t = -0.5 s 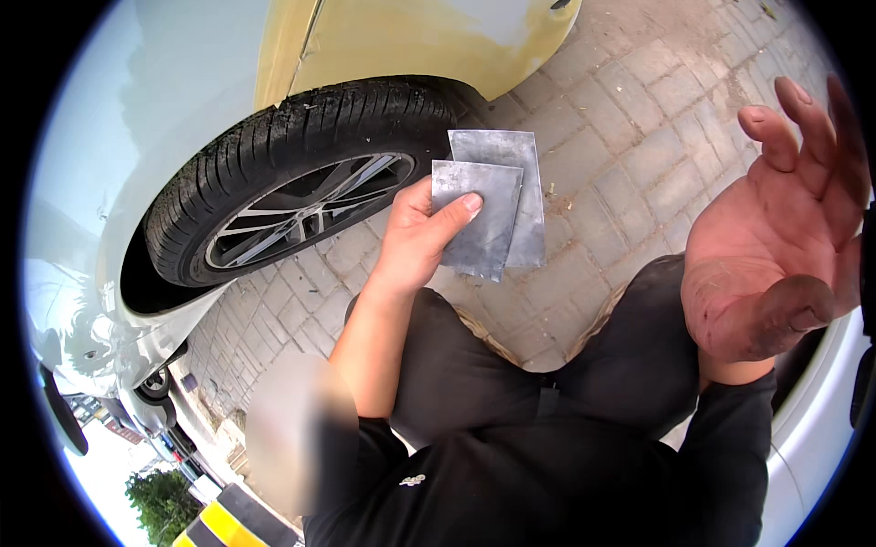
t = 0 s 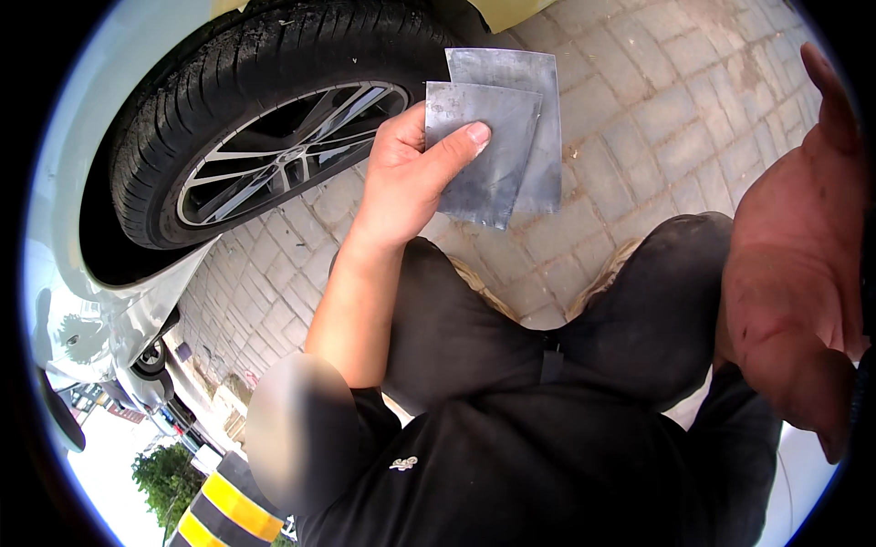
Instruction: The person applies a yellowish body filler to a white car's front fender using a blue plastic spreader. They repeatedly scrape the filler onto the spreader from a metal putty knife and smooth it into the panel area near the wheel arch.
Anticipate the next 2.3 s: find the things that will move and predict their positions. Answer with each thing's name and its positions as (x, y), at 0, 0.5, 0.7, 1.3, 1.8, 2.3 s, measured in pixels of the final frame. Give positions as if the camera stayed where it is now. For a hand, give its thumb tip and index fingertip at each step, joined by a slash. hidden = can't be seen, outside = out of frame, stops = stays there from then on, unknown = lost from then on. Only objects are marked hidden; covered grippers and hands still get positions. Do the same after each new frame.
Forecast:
stack of flat metal putty scrapers: (495, 139) (498, 118) (495, 124) (575, 165) (525, 104) (516, 110)
left hand: (482, 129)/(492, 114) (474, 103)/(481, 83) (502, 109)/(451, 43) unknown

